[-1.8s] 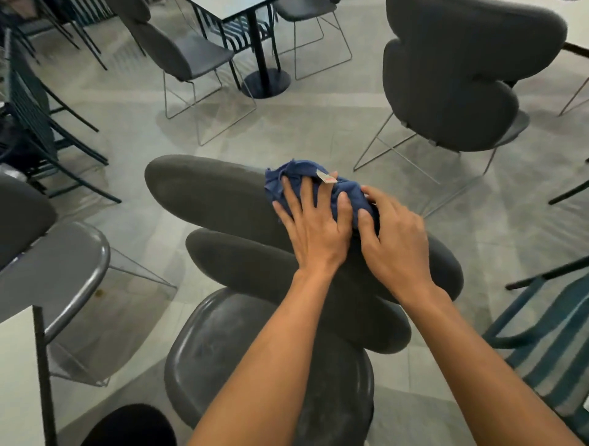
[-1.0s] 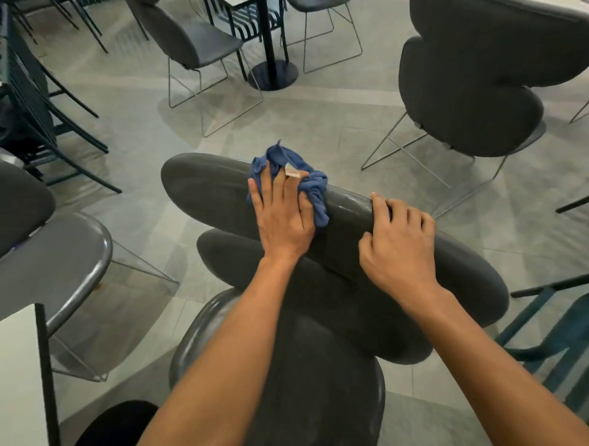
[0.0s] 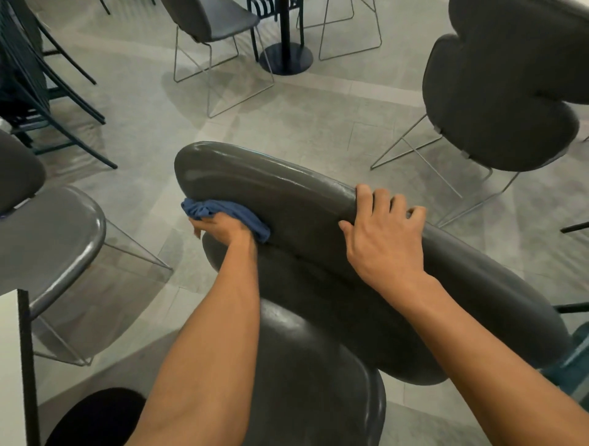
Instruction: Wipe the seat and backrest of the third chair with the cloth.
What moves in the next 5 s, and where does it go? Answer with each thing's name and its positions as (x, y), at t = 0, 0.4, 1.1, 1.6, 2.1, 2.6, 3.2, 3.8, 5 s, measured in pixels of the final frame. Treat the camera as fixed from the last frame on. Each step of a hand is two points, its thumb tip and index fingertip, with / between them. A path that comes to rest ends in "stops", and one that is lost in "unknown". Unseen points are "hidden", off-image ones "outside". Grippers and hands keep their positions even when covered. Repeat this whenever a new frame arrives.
blue cleaning cloth: (228, 214) (248, 149) (422, 216) (393, 204) (399, 223) (534, 294) (485, 284) (507, 337) (562, 332)
left hand: (216, 207)/(212, 214) (261, 156)/(256, 139) (435, 249)/(431, 217) (403, 223)/(398, 201) (396, 225)/(392, 201) (519, 322)/(531, 279) (368, 203)/(358, 194) (364, 199)/(354, 191) (363, 197)/(356, 188)
right hand: (345, 222)/(369, 191) (347, 224)/(370, 194) (481, 271)/(484, 245) (557, 323)/(556, 292) (565, 348)/(572, 312) (561, 351)/outside (503, 293)/(532, 274) (562, 351)/(559, 335) (527, 338)/(575, 346)

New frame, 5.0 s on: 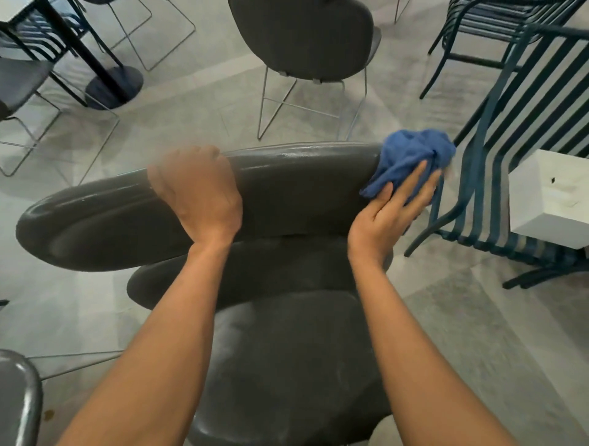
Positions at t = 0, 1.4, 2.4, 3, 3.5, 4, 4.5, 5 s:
blue cleaning cloth: (410, 161) (331, 177) (282, 199) (264, 209) (221, 230) (139, 199) (131, 209) (204, 258)
left hand: (215, 159)/(210, 157) (215, 162)/(210, 154) (218, 268)/(191, 250) (227, 297)/(205, 280) (244, 318)/(226, 303) (198, 291)/(170, 280) (206, 298)/(175, 283) (211, 296)/(218, 284)
right hand: (393, 181)/(423, 165) (339, 214)/(324, 193) (294, 220)/(274, 201) (272, 231)/(253, 215) (245, 247)/(214, 241) (163, 221)/(124, 208) (163, 227)/(120, 218) (237, 274)/(204, 271)

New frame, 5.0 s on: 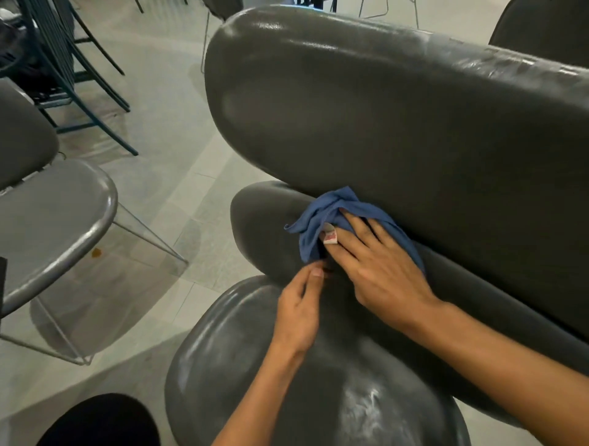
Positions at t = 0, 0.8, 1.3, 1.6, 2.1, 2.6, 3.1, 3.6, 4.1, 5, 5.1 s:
blue cleaning cloth: (341, 219) (304, 212) (318, 222) (299, 211) (271, 203) (270, 275) (291, 238) (307, 248) (317, 263) (344, 277) (395, 266)
left hand: (317, 268)/(329, 261) (319, 223)/(289, 208) (347, 238)/(322, 220) (307, 225)/(283, 201) (285, 221)/(270, 207) (274, 270)/(268, 262) (312, 249)/(288, 242) (328, 247)/(309, 242) (333, 267)/(314, 259) (361, 275)/(346, 269) (423, 274)/(383, 258)
right hand: (362, 268)/(329, 233) (415, 301)/(416, 257) (417, 291)/(414, 254) (407, 281)/(419, 247) (406, 277)/(417, 247) (405, 276)/(416, 248) (408, 277)/(413, 249) (415, 278)/(417, 246) (465, 324)/(470, 281) (515, 350)/(537, 317) (519, 352)/(533, 317)

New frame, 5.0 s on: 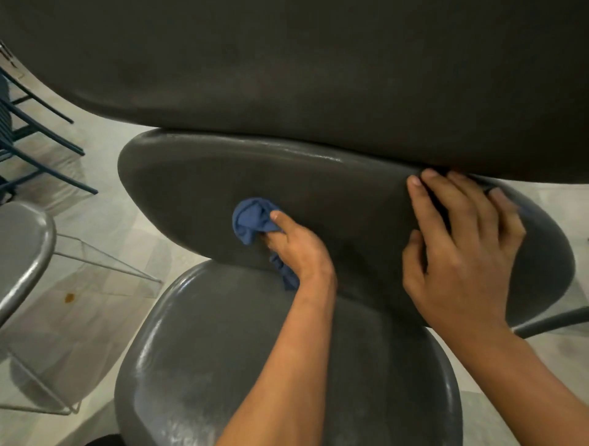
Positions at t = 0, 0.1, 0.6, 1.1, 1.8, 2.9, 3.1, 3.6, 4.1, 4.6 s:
blue cleaning cloth: (258, 223) (282, 183) (306, 272) (365, 179) (363, 206) (523, 254) (525, 233) (500, 226) (519, 209) (411, 296)
left hand: (271, 214)/(264, 217) (304, 177)/(276, 182) (325, 265)/(311, 260) (362, 202)/(361, 163) (339, 227)/(332, 179) (345, 226)/(362, 205) (348, 223)/(366, 197) (331, 194)/(336, 167) (328, 192)/(333, 165) (337, 242)/(337, 206)
right hand: (424, 230)/(427, 177) (428, 230)/(424, 180) (457, 239)/(453, 192) (472, 233)/(472, 187) (510, 246)/(504, 209) (496, 257)/(568, 224) (502, 247)/(582, 211) (481, 233)/(520, 212) (508, 215)/(536, 197) (397, 297)/(396, 294)

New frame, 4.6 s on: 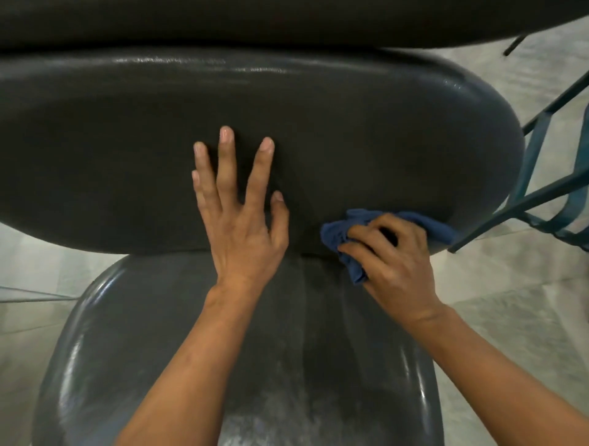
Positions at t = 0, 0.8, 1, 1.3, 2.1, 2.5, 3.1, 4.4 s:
blue cleaning cloth: (364, 235) (361, 255) (369, 255) (434, 204) (471, 226) (402, 271) (389, 256) (303, 419)
left hand: (271, 192)/(259, 144) (261, 266)/(242, 223) (271, 270)/(253, 223) (283, 217)/(254, 167) (312, 221)/(283, 167) (302, 225)/(281, 175) (294, 229)/(281, 180) outside/(252, 347)
right hand: (349, 239)/(349, 236) (354, 275)/(346, 274) (366, 273)/(357, 272) (430, 203)/(432, 200) (461, 225)/(467, 223) (400, 276)/(405, 263) (381, 264)/(401, 255) (314, 425)/(304, 400)

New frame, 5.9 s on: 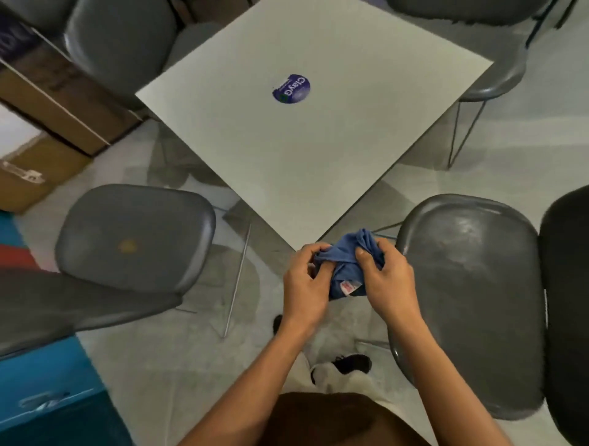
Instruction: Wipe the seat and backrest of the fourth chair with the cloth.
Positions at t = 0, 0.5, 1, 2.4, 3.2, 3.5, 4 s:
blue cleaning cloth: (348, 263) (190, 259) (109, 330) outside outside outside outside
left hand: (332, 254)/(332, 246) (176, 257)/(174, 247) (92, 340)/(84, 332) outside outside outside outside
right hand: (362, 247)/(359, 249) (194, 238)/(185, 239) (107, 310)/(112, 315) outside outside outside outside

